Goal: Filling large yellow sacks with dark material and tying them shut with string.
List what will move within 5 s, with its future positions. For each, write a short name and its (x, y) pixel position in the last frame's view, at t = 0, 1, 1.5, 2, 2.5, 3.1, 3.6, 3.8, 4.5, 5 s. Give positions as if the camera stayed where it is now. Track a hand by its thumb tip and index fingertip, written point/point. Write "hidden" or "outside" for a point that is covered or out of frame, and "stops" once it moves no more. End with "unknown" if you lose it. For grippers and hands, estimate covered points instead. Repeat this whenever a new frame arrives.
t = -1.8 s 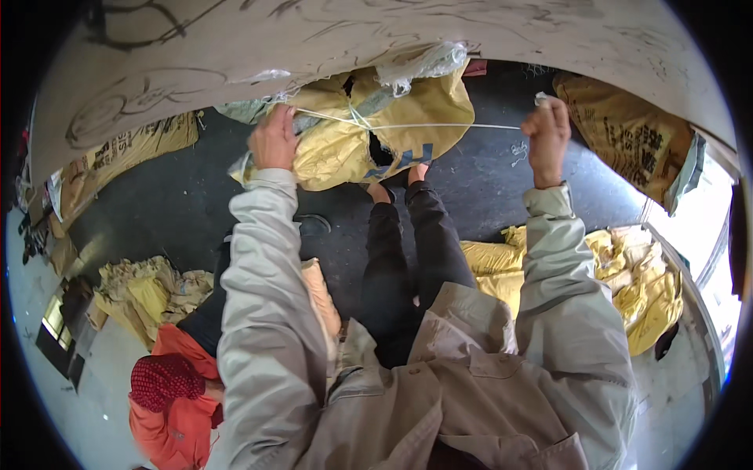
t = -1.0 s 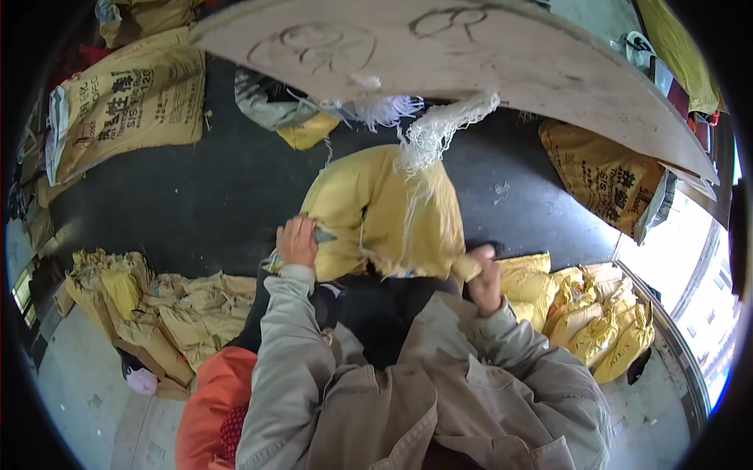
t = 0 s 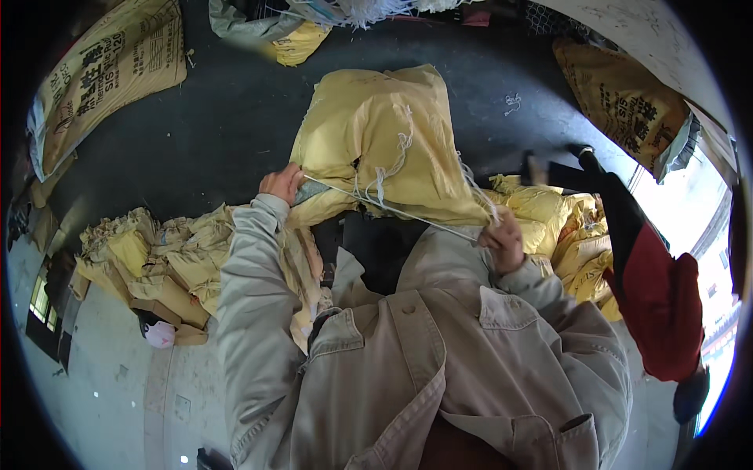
filled yellow woven sack: (379, 143) (364, 154) (380, 153) (380, 153) (380, 153) (372, 139) (356, 144) (360, 143) (366, 126) (354, 138)
white tying string: (382, 204) (321, 211) (377, 197) (405, 197) (411, 190) (425, 177) (417, 157) (399, 160) stops
left hand: (300, 173)/(295, 173) (242, 234)/(239, 233) (169, 189)/(168, 178) (443, 93)/(426, 90) outside (355, 186)/(356, 159) (448, 223)/(457, 204) (418, 192)/(427, 189) (407, 131)/(405, 129) (409, 174)/(402, 162)
right hand: (496, 226)/(494, 213) (387, 180)/(382, 172) (460, 122)/(461, 127) (465, 124)/(452, 126) (491, 141)/(479, 143) (520, 128)/(502, 126) (474, 78)/(458, 87) (479, 98)/(461, 108) (427, 143)/(412, 149) (394, 130)/(386, 142)

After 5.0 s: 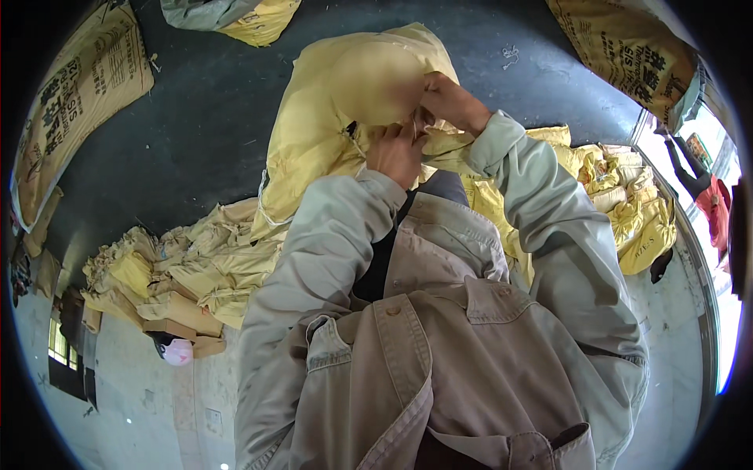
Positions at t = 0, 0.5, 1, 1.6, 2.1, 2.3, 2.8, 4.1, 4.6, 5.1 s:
filled yellow woven sack: (347, 108) (351, 107) (355, 113) (359, 105) (359, 110) (353, 114) (354, 117) (363, 115) stops
white tying string: (414, 127) (424, 135) (417, 142) (425, 118) (406, 112) (386, 96) (467, 134) (406, 140) (410, 130) (423, 142)
left hand: (421, 140)/(411, 127) (441, 178)/(441, 137) (429, 185)/(438, 157) (421, 176)/(437, 159) (428, 182)/(438, 163) (432, 188)/(434, 169) (418, 151)/(417, 148) (424, 161)/(406, 147) (409, 158)/(407, 149) (416, 159)/(415, 160)
right hand: (400, 89)/(391, 105) (416, 84)/(407, 102) (413, 27)/(398, 21) (426, 137)/(430, 138) (406, 137)/(407, 155) (382, 117)/(383, 133) (462, 161)/(452, 171) (414, 140)/(414, 136) (407, 127)/(413, 132) (421, 135)/(428, 133)

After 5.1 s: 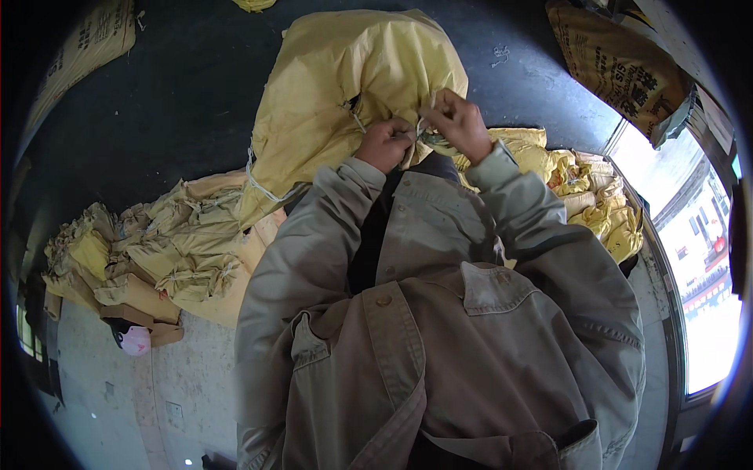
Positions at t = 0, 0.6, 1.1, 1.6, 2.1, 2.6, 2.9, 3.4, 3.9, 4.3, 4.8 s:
white tying string: (424, 120) (424, 117) (421, 116) (425, 122) (420, 126) (425, 134) (423, 133) (429, 128) (419, 142) (400, 161) (400, 145)
right hand: (424, 111)/(430, 111) (425, 141)/(424, 129) (424, 137)/(425, 130) (447, 121)/(450, 115) (448, 119)/(447, 112) (447, 136)/(450, 141) (438, 122)/(437, 126) (449, 114)/(447, 120) (400, 155)/(407, 156) (392, 195)/(389, 184) (395, 151)/(392, 162)

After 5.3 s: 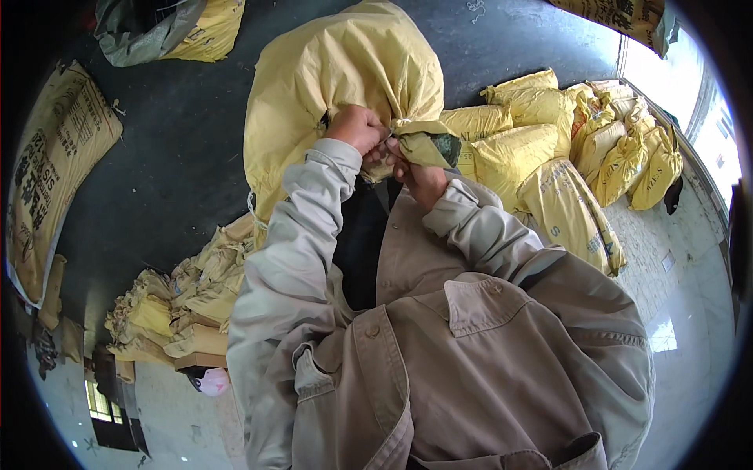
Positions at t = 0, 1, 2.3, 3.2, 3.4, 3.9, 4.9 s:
filled yellow woven sack: (338, 92) (337, 91) (335, 105) (333, 101) (311, 110) (275, 132) (288, 154)
white tying string: (391, 136) (401, 144) hidden (405, 121) (393, 118) (371, 110) (332, 99)
left hand: (385, 132)/(382, 137) (390, 131)/(387, 133) (397, 129)/(395, 128) (397, 130)/(394, 125) (387, 147)/(382, 128) (277, 236)/(264, 230) (303, 185)/(239, 185)
right hand: (394, 138)/(393, 148) (392, 164)/(397, 158) (410, 134)/(413, 127) (424, 108)/(427, 108) (428, 86)/(437, 82) (263, 176)/(278, 175) (234, 31)/(236, 44)

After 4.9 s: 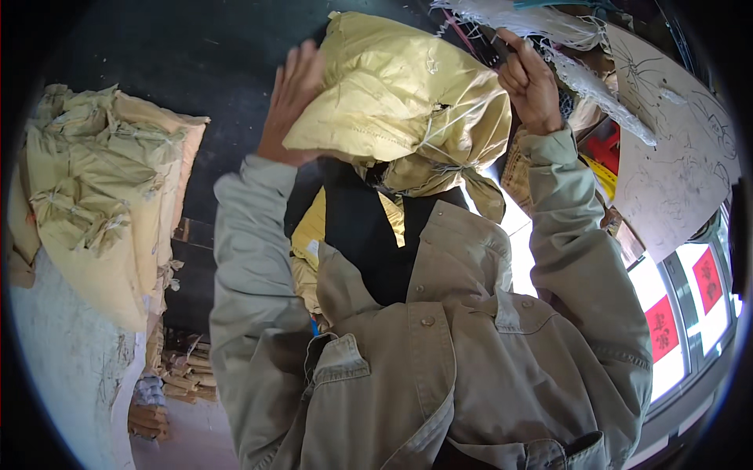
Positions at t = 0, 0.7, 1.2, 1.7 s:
filled yellow woven sack: (406, 103) (469, 75) (465, 76) (417, 81)
white tying string: (453, 117) (493, 107) (531, 116) (386, 58)
left hand: (355, 131)/(326, 58) (361, 1)/(375, 19) (363, 4)/(390, 28) (378, 100)/(381, 76)
right hand: (523, 44)/(495, 34) (559, 223)/(540, 212) (659, 142)/(633, 90) outside/(286, 16)

